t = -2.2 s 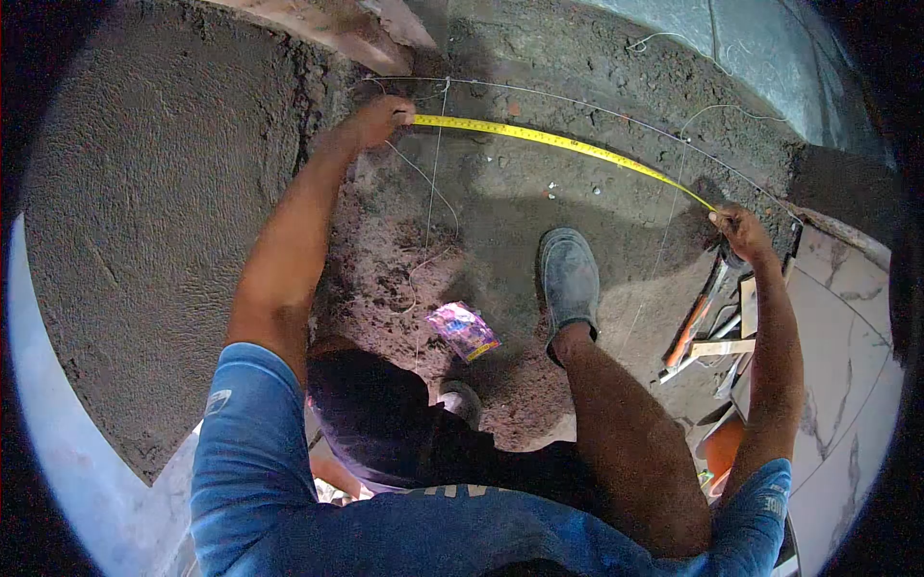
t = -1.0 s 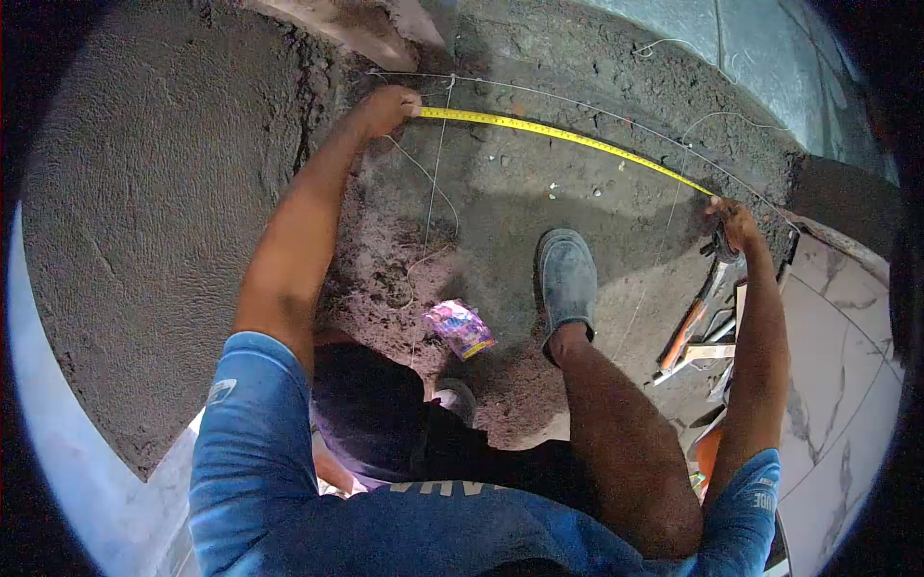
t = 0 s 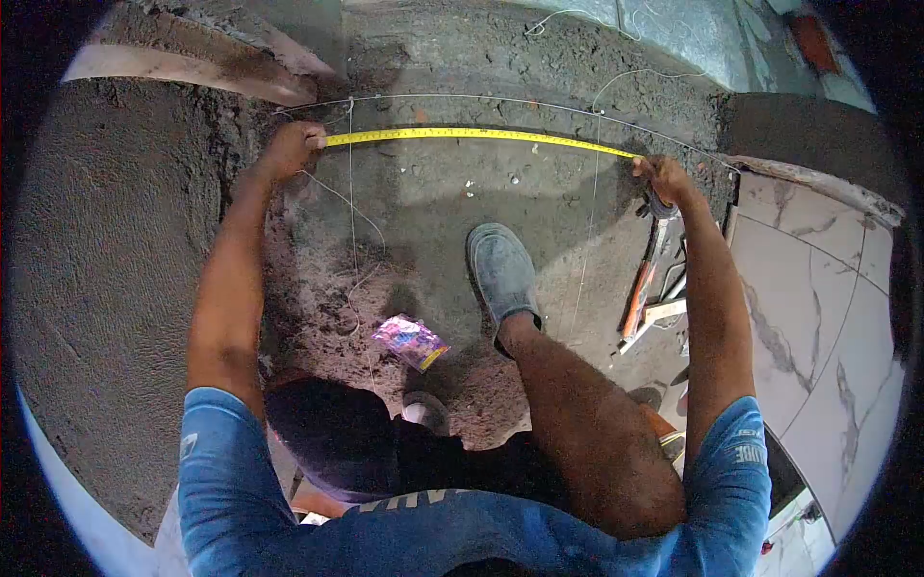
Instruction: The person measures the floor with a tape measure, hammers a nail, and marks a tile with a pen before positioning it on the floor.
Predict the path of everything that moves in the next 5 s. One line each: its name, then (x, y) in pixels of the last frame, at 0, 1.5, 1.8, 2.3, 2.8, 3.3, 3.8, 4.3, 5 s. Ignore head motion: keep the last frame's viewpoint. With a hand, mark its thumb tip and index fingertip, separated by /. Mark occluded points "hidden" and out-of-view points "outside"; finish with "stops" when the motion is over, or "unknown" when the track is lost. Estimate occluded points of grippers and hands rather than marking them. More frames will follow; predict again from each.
tape measure with yellow blade: (655, 182) (652, 177) (653, 179) (656, 180) (655, 179) (608, 245) (435, 282) (437, 267) (437, 267)
claw hammer with orange handle: (645, 273) (645, 273) (645, 273) (645, 273) (645, 273) (645, 273) (645, 273) (629, 278) (607, 209)
left hand: (324, 144)/(317, 143) (323, 141)/(317, 142) (323, 142)/(315, 142) (322, 140)/(316, 139) (323, 140)/(317, 139) (378, 212)/(386, 207) (346, 202)/(343, 199) (363, 193)/(373, 197) (367, 183)/(373, 186)
right hand: (635, 161)/(642, 177) (634, 160)/(641, 174) (632, 163)/(640, 169) (633, 160)/(641, 175) (632, 161)/(638, 170) (574, 257)/(574, 219) (401, 271)/(411, 231) (629, 236)/(667, 232) (625, 233)/(630, 204)

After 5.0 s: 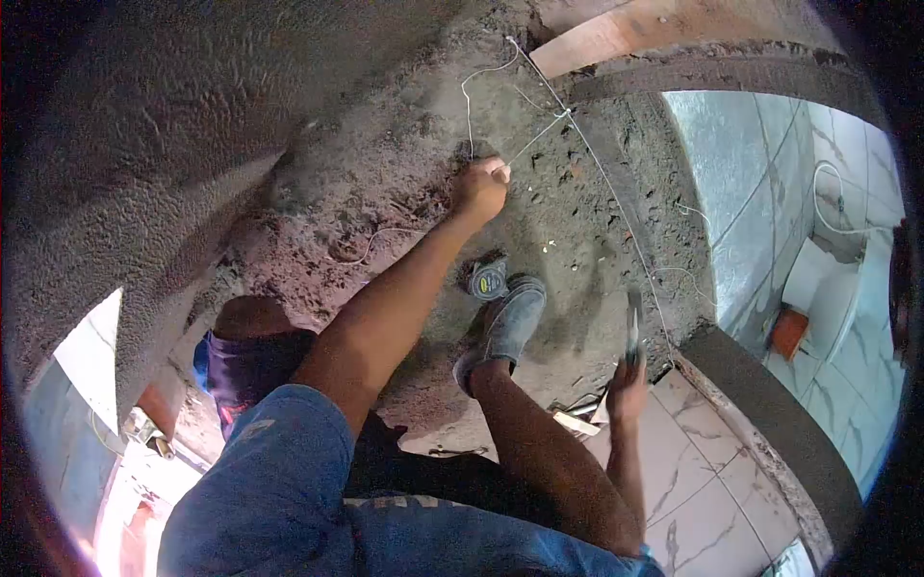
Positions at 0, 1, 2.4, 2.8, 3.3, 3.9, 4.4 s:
tape measure with yellow blade: (488, 283) (488, 283) (488, 283) (493, 289) (565, 338) (555, 334) (636, 354)
claw hammer with orange handle: (632, 343) (595, 124) (611, 381) (582, 385) stops
left hand: (504, 170)/(501, 174) (513, 171)/(510, 174) (517, 206)/(527, 169) (479, 294)/(514, 276) (572, 341)/(551, 319) (542, 329)/(544, 317) (511, 162)/(498, 151)
right hand: (623, 363)/(638, 348) (610, 136)/(587, 99) (596, 389)/(610, 379) (577, 380)/(590, 380) (559, 364)/(576, 301) (548, 355)/(553, 319) (622, 343)/(623, 333)

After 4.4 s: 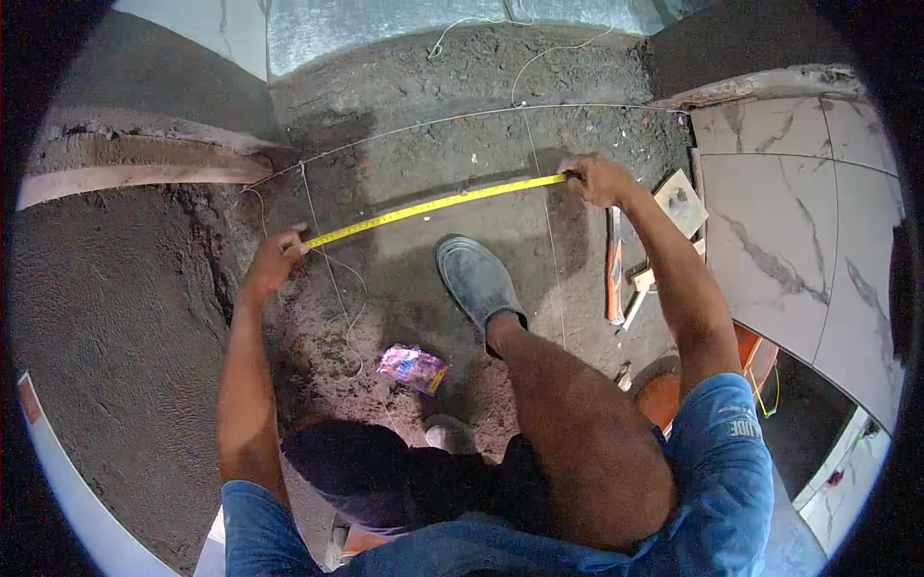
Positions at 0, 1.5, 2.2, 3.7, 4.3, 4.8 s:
tape measure with yellow blade: (580, 179) (571, 159) (566, 161) (557, 156) stops
left hand: (305, 247)/(295, 254) (299, 225)/(300, 231) (307, 223)/(305, 223) stops
right hand: (568, 184)/(564, 173) (561, 161)/(569, 161) (558, 163)/(565, 161) (553, 158)/(562, 158) stops

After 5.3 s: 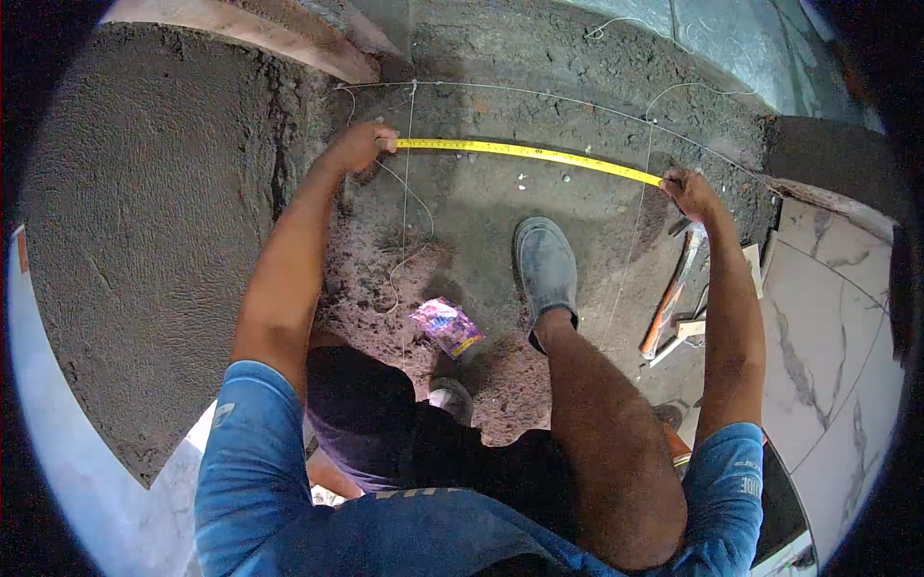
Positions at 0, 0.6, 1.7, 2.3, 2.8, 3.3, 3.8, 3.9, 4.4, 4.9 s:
tape measure with yellow blade: (673, 186) (673, 188) (672, 186) (672, 186) (674, 186) (675, 187) (675, 187) (674, 187) (677, 188) (741, 372)
right hand: (661, 183)/(670, 188) (661, 184)/(667, 187) (662, 182)/(670, 185) (662, 183)/(669, 187) (662, 186)/(670, 190) (663, 184)/(673, 191) (663, 183)/(670, 188) (663, 183)/(670, 187) (664, 188)/(667, 187) (725, 393)/(734, 251)

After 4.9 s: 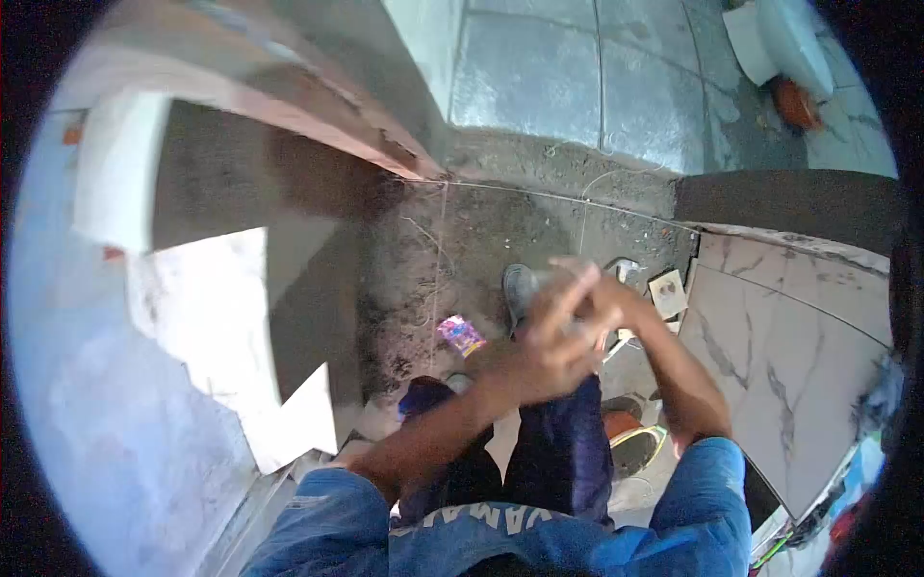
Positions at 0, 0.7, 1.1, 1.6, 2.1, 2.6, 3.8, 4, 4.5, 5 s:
tape measure with yellow blade: (589, 314) outside outside outside outside hidden hidden hidden hidden hidden
left hand: (603, 354)/(613, 312) (388, 572)/(382, 564) outside outside outside outside outside outside outside (557, 496)/(561, 497)
right hand: (562, 304)/(556, 264) outside/(449, 572) (385, 424)/(358, 392) outside outside outside outside outside outside (437, 541)/(435, 540)

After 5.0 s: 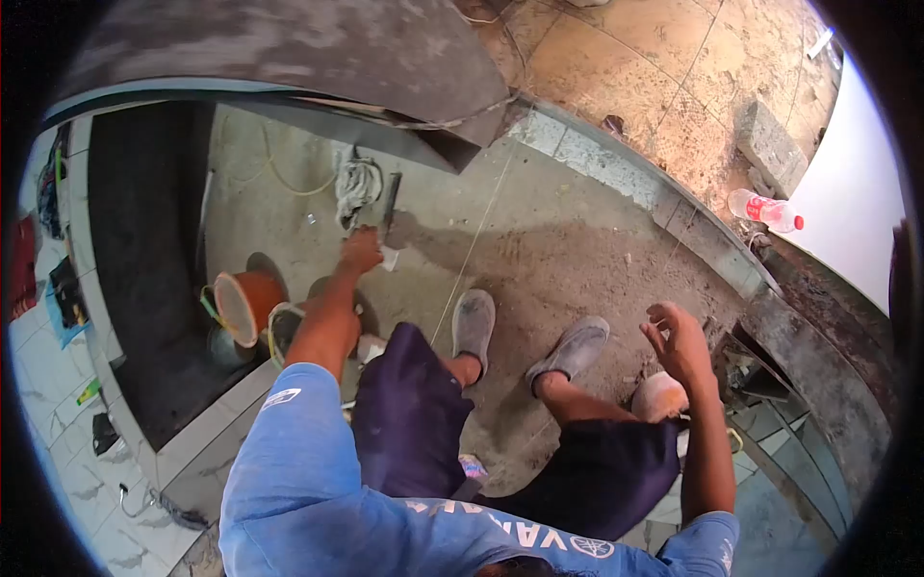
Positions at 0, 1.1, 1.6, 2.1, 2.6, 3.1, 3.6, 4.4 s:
dark gray square tile: (361, 133) (340, 129) (278, 245) (555, 234) (613, 248) (589, 224) stops
left hand: (378, 252)/(372, 239) (238, 124)/(253, 111) (182, 223)/(187, 206) (369, 288)/(368, 250) (526, 258)/(532, 252) (508, 228)/(512, 221) (504, 224)/(500, 218) (498, 237)/(494, 228)
right hand: (647, 328)/(655, 314) (404, 167)/(426, 162) (410, 310)/(407, 285) (720, 341)/(713, 318) (719, 298)/(701, 295) (691, 248)/(674, 252) (686, 238)/(669, 243) (683, 235)/(665, 239)

